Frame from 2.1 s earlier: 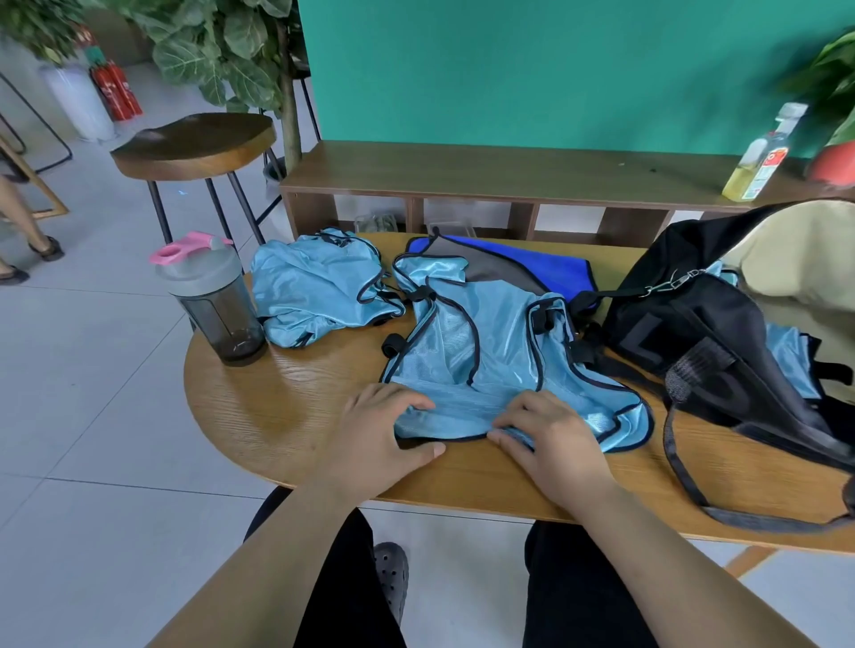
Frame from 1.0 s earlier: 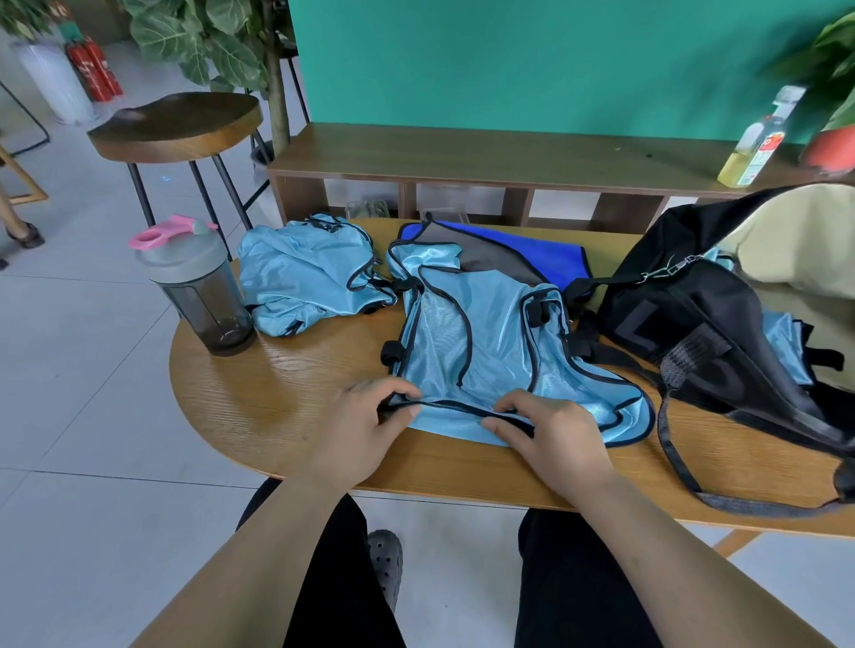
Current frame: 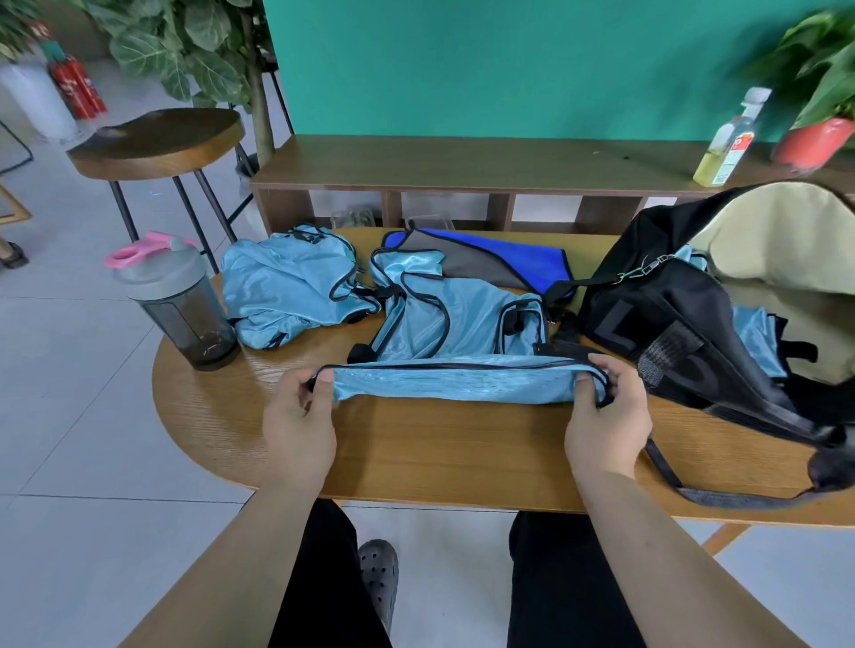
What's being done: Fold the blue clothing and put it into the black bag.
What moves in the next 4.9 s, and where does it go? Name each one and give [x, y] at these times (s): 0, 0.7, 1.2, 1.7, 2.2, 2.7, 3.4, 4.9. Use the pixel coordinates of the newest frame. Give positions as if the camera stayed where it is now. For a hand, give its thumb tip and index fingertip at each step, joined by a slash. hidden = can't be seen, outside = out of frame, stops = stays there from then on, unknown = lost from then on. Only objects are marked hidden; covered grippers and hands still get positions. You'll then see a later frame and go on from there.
light blue sports vest with black trim: [460, 341] [469, 349] [460, 359] [461, 353] [457, 353] [458, 352] [457, 345] [458, 362]
left hand: [322, 370]/[324, 371] [340, 371]/[345, 381] [370, 396]/[369, 370] [373, 389]/[376, 377] [363, 382]/[372, 374] [349, 380]/[356, 371] [311, 367]/[320, 367] [321, 367]/[333, 372]
right hand: [591, 378]/[596, 357] [623, 388]/[618, 362] [449, 414]/[443, 388] [416, 391]/[419, 369] [425, 395]/[427, 381] [456, 390]/[449, 371] [590, 371]/[583, 355] [589, 378]/[596, 357]

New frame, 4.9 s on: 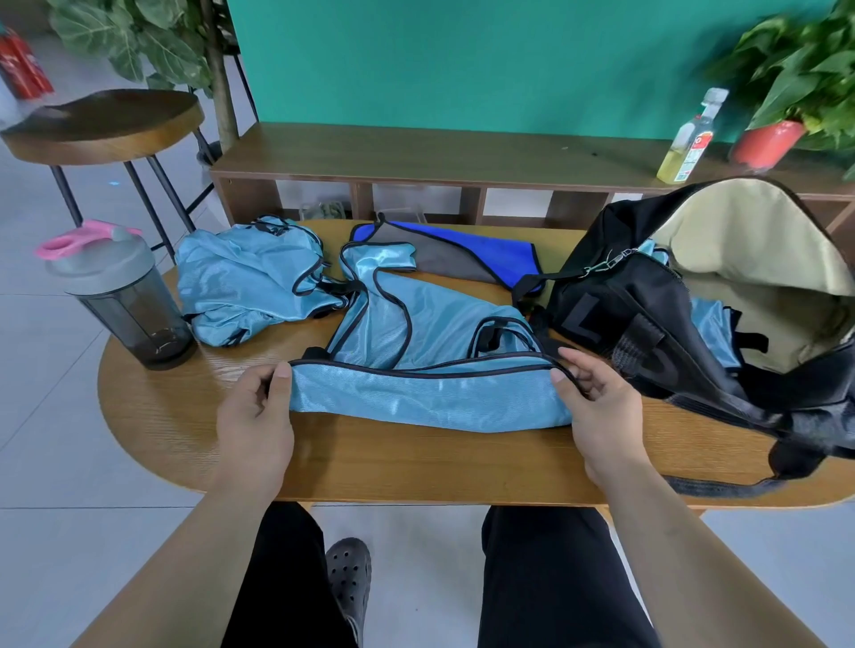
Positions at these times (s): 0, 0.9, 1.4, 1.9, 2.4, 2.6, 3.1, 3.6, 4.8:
light blue sports vest with black trim: [425, 358] [426, 354] [457, 274] [460, 155] [462, 104] [453, 75] outside [425, 177] [427, 244]
left hand: [281, 365]/[294, 370] [279, 356]/[290, 355] [267, 194]/[261, 193] outside outside outside unknown
right hand: [556, 372]/[562, 351] [571, 356]/[564, 352] [620, 223]/[620, 218] outside/[759, 11] outside outside unknown

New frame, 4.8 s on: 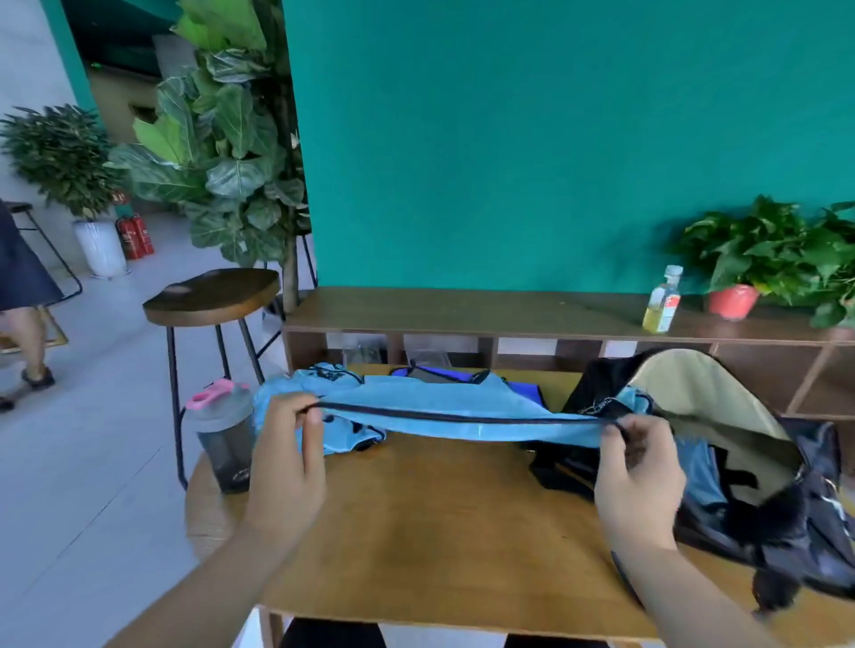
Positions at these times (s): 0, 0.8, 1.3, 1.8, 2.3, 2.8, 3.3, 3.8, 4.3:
light blue sports vest with black trim: [452, 408] [445, 531] [452, 506] [459, 481] [446, 484] [446, 517] [449, 523] [447, 547] [445, 542]
left hand: [313, 410]/[320, 407] [311, 552]/[322, 550] [362, 499]/[365, 499] [399, 469]/[403, 472] [323, 495]/[334, 488] [307, 538]/[316, 539] [378, 493]/[378, 498] [374, 464]/[374, 445] [400, 427]/[401, 433]
right hand: [613, 432]/[614, 431] [569, 559]/[573, 561] [559, 496]/[557, 491] [583, 471]/[582, 467] [562, 506]/[560, 500] [593, 536]/[593, 536] [512, 490]/[515, 491] [531, 507]/[539, 505] [533, 505]/[540, 507]

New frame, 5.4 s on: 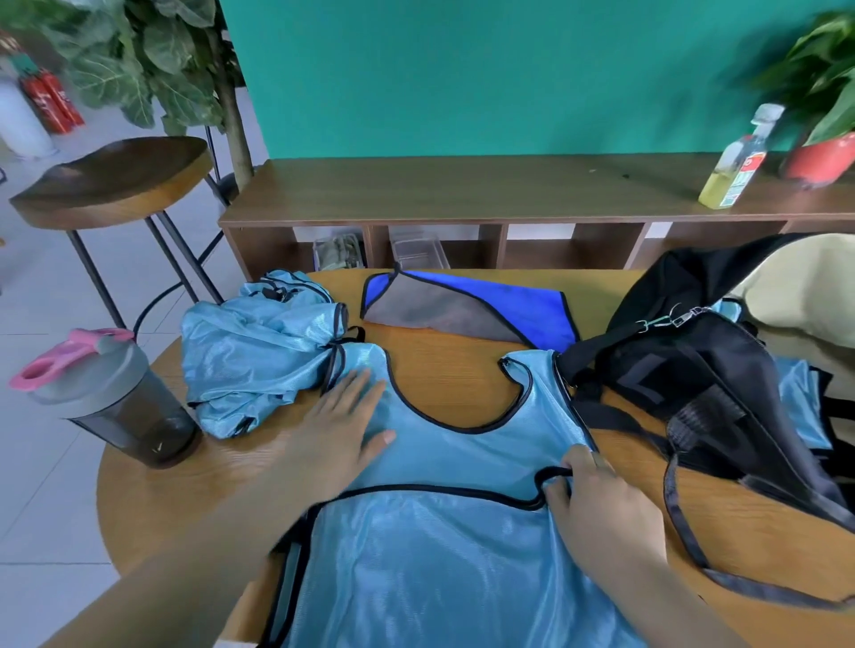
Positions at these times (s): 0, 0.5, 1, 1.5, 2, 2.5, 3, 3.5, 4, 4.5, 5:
light blue sports vest with black trim: [448, 521] [446, 524] [441, 520] [475, 519] [486, 524] [483, 515] [504, 522] [479, 529] [472, 557] [479, 586] [473, 521]
left hand: [392, 428]/[379, 376] [389, 407]/[370, 358] [357, 386]/[326, 348] [561, 418]/[551, 373] [549, 397]/[536, 379] [570, 410]/[548, 365] [597, 404]/[571, 366] [395, 469]/[391, 449] [341, 512]/[328, 519] [292, 513]/[299, 498] [331, 444]/[329, 429]
right hand: [558, 471]/[565, 467] [559, 471]/[567, 471] [559, 471]/[567, 468] [559, 470]/[569, 472] [556, 471]/[567, 469] [556, 474]/[565, 471] [559, 501]/[571, 492] [599, 484]/[605, 484] [621, 485]/[622, 486] [674, 511]/[680, 509] [593, 455]/[597, 432]

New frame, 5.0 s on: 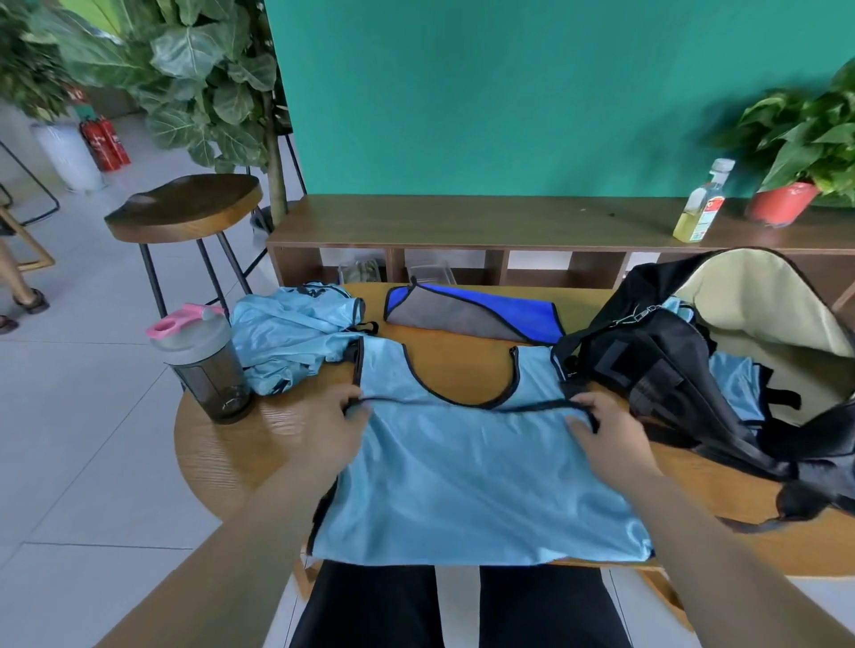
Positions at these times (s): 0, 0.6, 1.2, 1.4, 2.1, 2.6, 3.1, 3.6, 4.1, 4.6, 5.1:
light blue sports vest with black trim: [474, 465] [458, 497] [448, 461] [444, 455] [455, 439] [464, 452] [464, 454] [463, 454] [460, 443] stops
left hand: [364, 402]/[362, 391] [331, 447]/[338, 426] [350, 398]/[354, 378] [338, 387]/[357, 384] [395, 453]/[396, 419] [397, 475]/[392, 426] [398, 474]/[393, 426] [398, 473]/[393, 425] [439, 441]/[434, 402] [549, 429]/[547, 396] [549, 424]/[538, 403]
right hand: [570, 415]/[574, 400] [580, 445]/[579, 427] [553, 392]/[551, 375] [559, 385]/[549, 378] [582, 435]/[597, 417] [596, 455]/[604, 434] [561, 445]/[582, 435] [580, 424]/[582, 426] [588, 459]/[595, 407] [594, 446]/[594, 413] [591, 528]/[593, 443]

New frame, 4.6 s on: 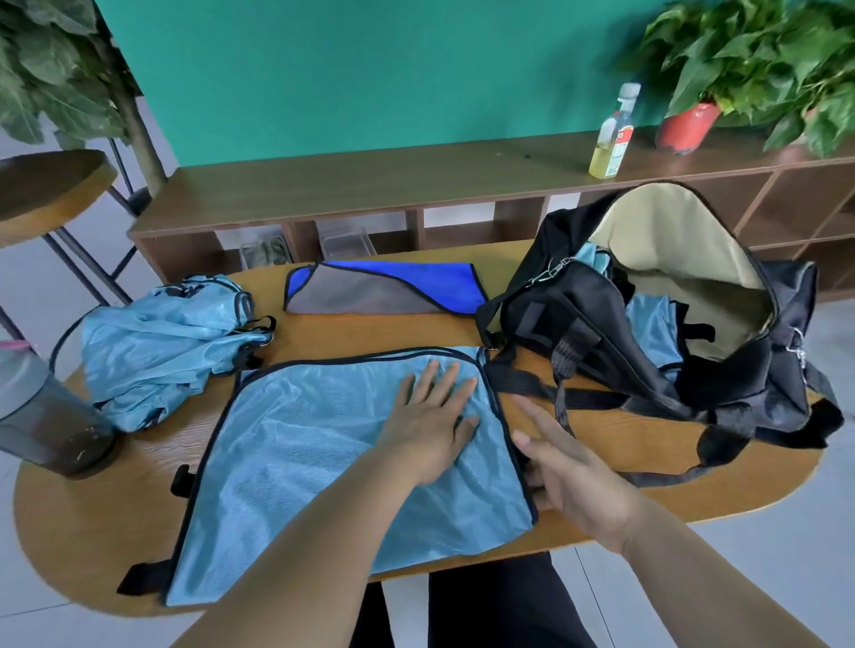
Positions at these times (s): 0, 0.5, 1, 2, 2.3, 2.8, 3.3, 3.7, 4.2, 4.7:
light blue sports vest with black trim: [354, 454] [359, 460] [358, 462] [358, 462] [358, 462] [358, 462] [343, 462] [346, 470] [293, 506] [240, 512]
left hand: [473, 412]/[470, 374] [471, 408]/[460, 384] [478, 414]/[470, 373] [424, 405]/[415, 388] [324, 427]/[311, 390] [304, 437]/[270, 387] [492, 550]/[476, 467] [519, 579]/[491, 518] [439, 505]/[452, 462] [165, 537]/[197, 524]
right hand: [513, 434]/[514, 391] [516, 527]/[512, 430] [546, 525]/[541, 461] [479, 460]/[494, 414] [419, 418]/[430, 376] [448, 380]/[465, 348] [453, 361]/[455, 333] [470, 368]/[476, 354] [477, 323]/[482, 328] [288, 331]/[296, 335]

